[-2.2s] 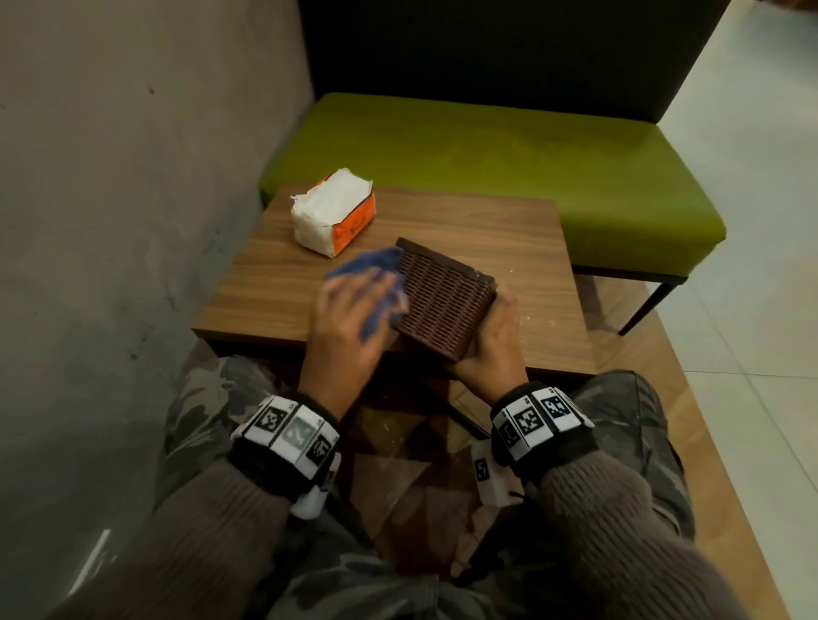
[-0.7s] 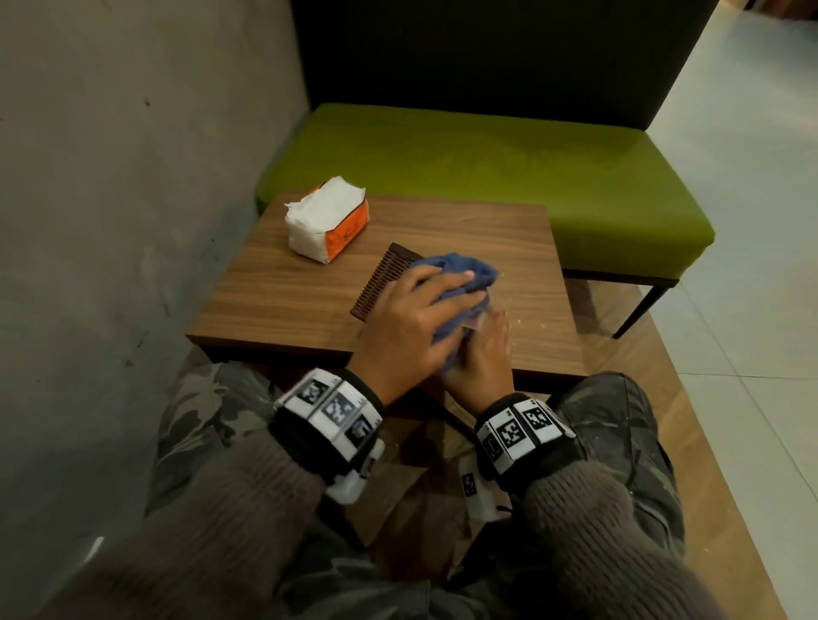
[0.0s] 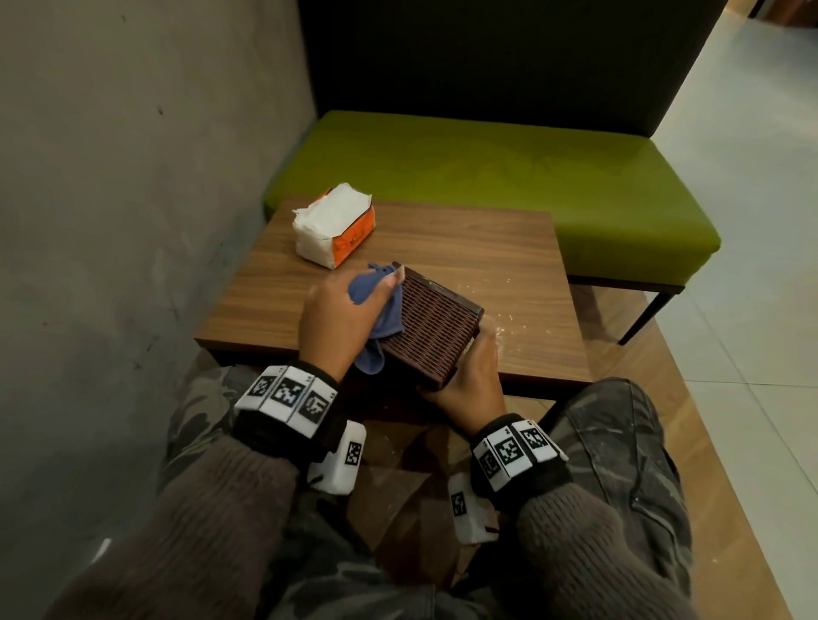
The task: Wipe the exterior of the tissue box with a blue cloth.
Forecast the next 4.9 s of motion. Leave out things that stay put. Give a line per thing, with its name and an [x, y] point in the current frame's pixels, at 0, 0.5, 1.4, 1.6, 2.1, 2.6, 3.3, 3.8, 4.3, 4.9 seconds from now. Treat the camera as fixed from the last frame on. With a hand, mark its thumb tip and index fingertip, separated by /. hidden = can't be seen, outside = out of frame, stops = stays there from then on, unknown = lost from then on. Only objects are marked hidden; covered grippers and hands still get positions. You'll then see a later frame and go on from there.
dark brown woven tissue box: [423, 325] [415, 314] [437, 335] [417, 310] [399, 331] [413, 322] [420, 320] [417, 318] [412, 303] [415, 326]
blue cloth: [378, 307] [387, 299] [387, 295] [448, 339] [436, 326] [423, 297] [420, 289] [383, 283] [456, 339] [381, 273]
left hand: [398, 275]/[379, 289] [410, 293]/[382, 299] [401, 306]/[393, 283] [460, 377]/[467, 343] [445, 355]/[457, 318] [440, 318]/[440, 292] [433, 307]/[435, 277] [386, 262]/[378, 262] [465, 361]/[473, 334] [403, 287]/[393, 266]
right hand: [412, 385]/[465, 319] [391, 344]/[432, 245] [431, 406]/[491, 334] [429, 386]/[482, 336] [418, 404]/[475, 336] [412, 392]/[469, 334] [416, 385]/[473, 331] [409, 386]/[470, 330] [433, 370]/[475, 333] [403, 389]/[459, 327]

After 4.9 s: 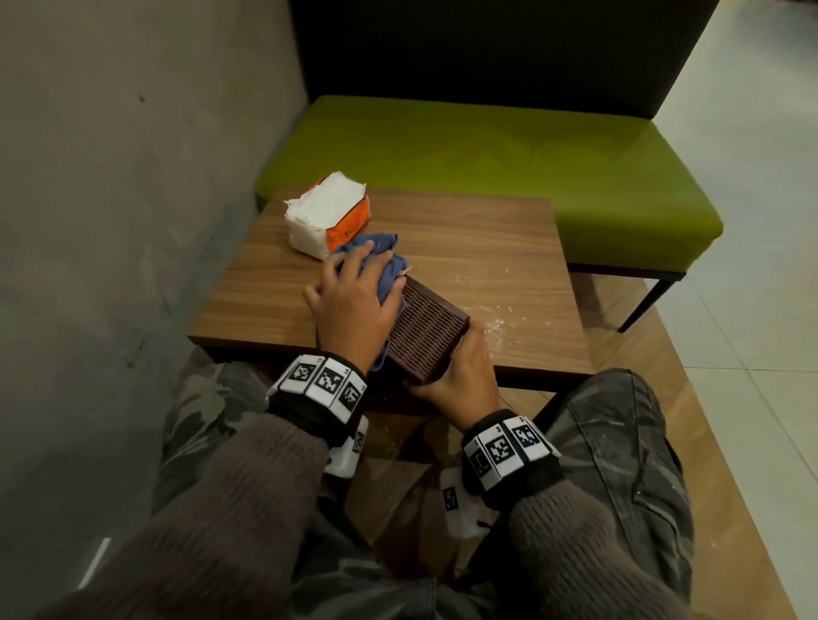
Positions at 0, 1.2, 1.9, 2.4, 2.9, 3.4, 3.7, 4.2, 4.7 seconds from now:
dark brown woven tissue box: [412, 320] [444, 299] [438, 309] [424, 300] [434, 301] [415, 285] [441, 297] [425, 311] [420, 316]
blue cloth: [376, 266] [401, 285] [417, 264] [444, 278] [402, 276] [458, 325] [425, 263] [389, 278] [327, 353]
left hand: [398, 280]/[387, 258] [414, 303]/[413, 276] [436, 290]/[437, 250] [443, 301]/[462, 263] [418, 305]/[417, 266] [474, 357]/[485, 319] [429, 246]/[423, 217] [390, 262]/[377, 236] [351, 273]/[380, 307]
right hand: [400, 384]/[456, 320] [412, 355]/[479, 290] [414, 336]/[462, 288] [418, 330]/[465, 281] [412, 335]/[467, 282] [419, 315]/[442, 294] [411, 331]/[468, 282] [401, 342]/[459, 289] [410, 366]/[438, 304]

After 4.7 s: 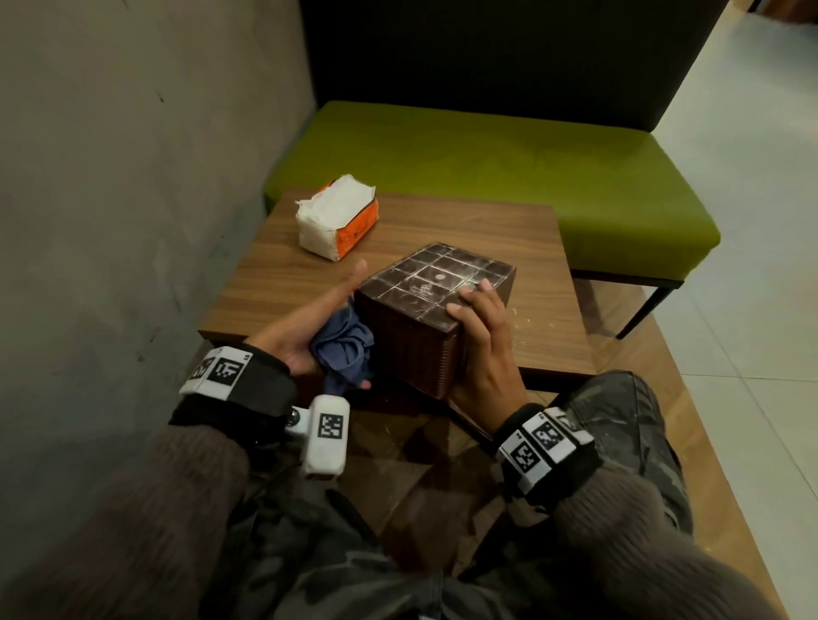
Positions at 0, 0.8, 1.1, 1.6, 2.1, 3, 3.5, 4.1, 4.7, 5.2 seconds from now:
dark brown woven tissue box: [432, 313] [444, 283] [443, 282] [464, 285] [473, 277] [488, 210] [494, 201] [478, 215] [473, 213] [470, 215]
blue cloth: [341, 348] [356, 356] [420, 343] [391, 329] [444, 340] [474, 269] [453, 242] [424, 234] [460, 242] [448, 248]
left hand: [368, 270]/[392, 305] [391, 323]/[371, 303] [410, 390]/[430, 332] [394, 365]/[401, 321] [443, 375]/[458, 334] [475, 301]/[493, 261] [455, 279]/[466, 233] [426, 257]/[433, 225] [462, 272]/[471, 237] [448, 275]/[455, 244]
right hand: [421, 362]/[451, 301] [462, 309]/[459, 310] [464, 314]/[483, 294] [485, 320]/[515, 294] [487, 311]/[528, 294] [511, 241]/[531, 240] [511, 239]/[545, 227] [497, 246]/[528, 233] [496, 249]/[522, 234] [493, 253]/[522, 233]

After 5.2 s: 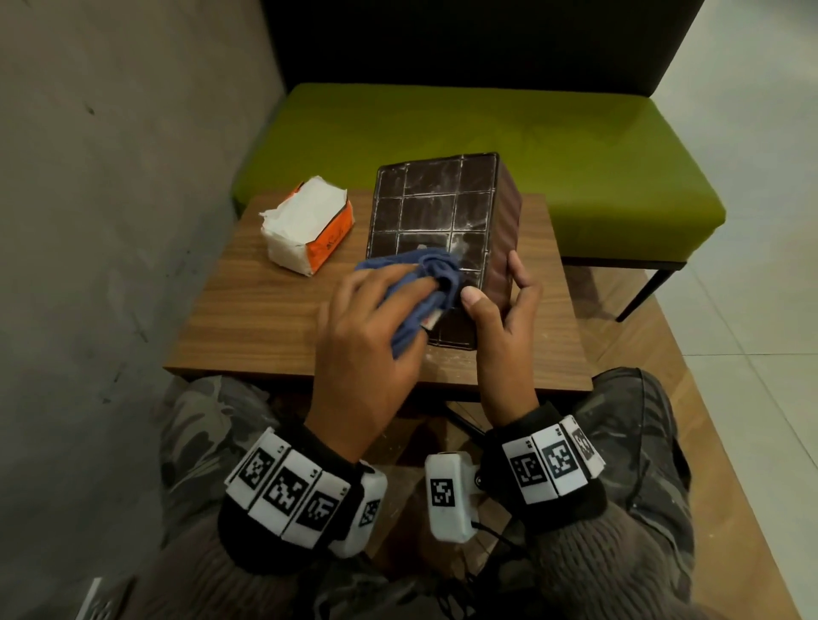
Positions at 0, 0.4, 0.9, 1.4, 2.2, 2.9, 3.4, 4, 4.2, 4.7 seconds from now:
dark brown woven tissue box: [441, 243] [442, 238] [434, 248] [449, 243] [411, 244] [440, 231] [444, 254] [431, 283] [435, 290] [425, 300]
blue cloth: [417, 288] [396, 283] [372, 278] [385, 319] [372, 380] [416, 310] [408, 330] [411, 290] [407, 304] [400, 318]
left hand: [418, 321]/[425, 281] [394, 312]/[400, 271] [372, 310]/[381, 272] [391, 352]/[400, 313] [384, 299]/[403, 293] [424, 337]/[427, 297] [411, 355]/[413, 317] [420, 320]/[417, 278] [414, 331]/[411, 291] [405, 343]/[402, 307]
right hand: [468, 292]/[503, 256] [464, 288]/[507, 248] [464, 296]/[494, 255] [486, 285]/[513, 246] [486, 276]/[516, 241] [455, 290]/[517, 247] [482, 284]/[518, 248] [448, 314]/[492, 269] [461, 317]/[500, 268] [453, 320]/[487, 276]

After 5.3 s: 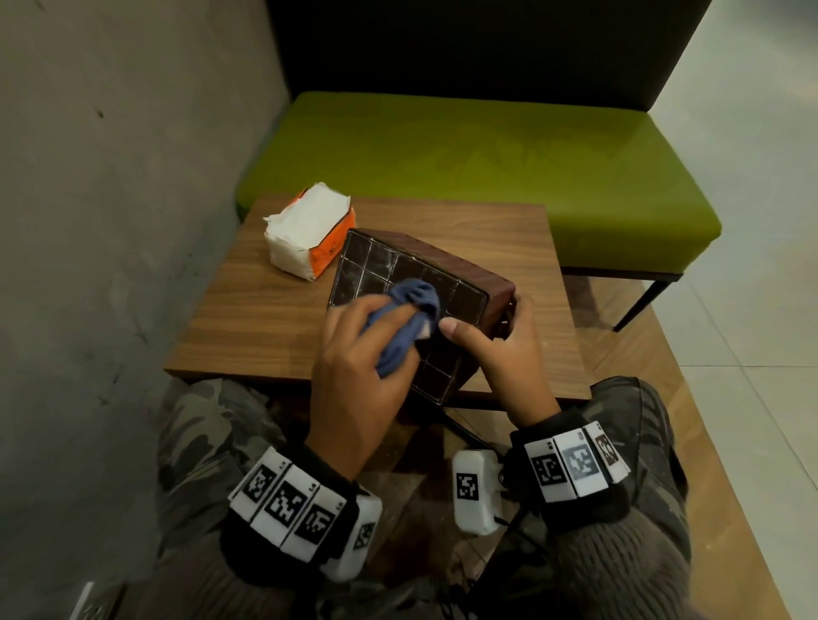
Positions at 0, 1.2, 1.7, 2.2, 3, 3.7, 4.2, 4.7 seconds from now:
dark brown woven tissue box: [421, 307] [423, 299] [435, 312] [403, 305] [454, 297] stops
blue cloth: [404, 318] [390, 280] [312, 362] [345, 418] [388, 309] [445, 351] [398, 314] [448, 368]
left hand: [410, 341]/[407, 304] [404, 304]/[397, 264] [330, 299]/[328, 306] [344, 336]/[374, 326] [397, 339]/[412, 295] [446, 389]/[458, 336] [408, 344]/[409, 301] [456, 408]/[468, 360]
right hand: [443, 326]/[484, 285] [452, 319]/[487, 277] [491, 318]/[487, 290] [479, 314]/[486, 282] [483, 311]/[502, 281] [481, 302]/[505, 288] [470, 309]/[498, 290] [487, 305]/[499, 294]

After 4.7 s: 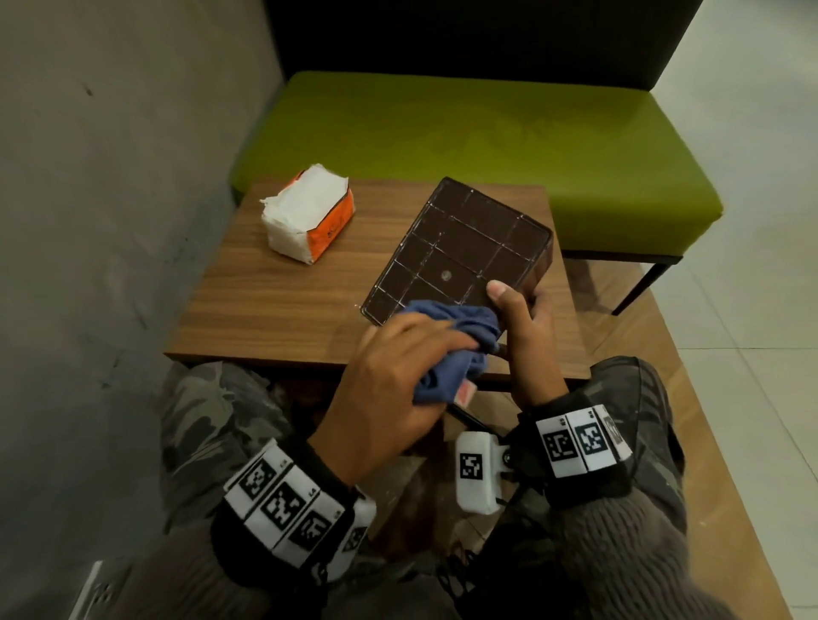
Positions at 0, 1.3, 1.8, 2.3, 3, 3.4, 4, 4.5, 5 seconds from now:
dark brown woven tissue box: [455, 270] [467, 265] [465, 270] [467, 261] [479, 259] [476, 264] [451, 282] [438, 294] [448, 289]
blue cloth: [450, 345] [423, 340] [431, 360] [407, 322] [421, 354] [373, 295] [379, 287] [380, 279] [408, 303]
left hand: [458, 385]/[470, 337] [440, 382]/[446, 346] [445, 398]/[448, 363] [423, 362]/[427, 321] [430, 393]/[436, 358] [381, 329]/[385, 283] [384, 308]/[385, 269] [383, 302]/[385, 256] [409, 328]/[422, 279]
right hand: [488, 282]/[500, 274] [500, 272]/[510, 273] [501, 272]/[508, 273] [503, 270]/[513, 268] [514, 270]/[516, 270] [516, 272]/[509, 270] [487, 293]/[499, 274] [465, 307]/[490, 278] [463, 305]/[499, 269]

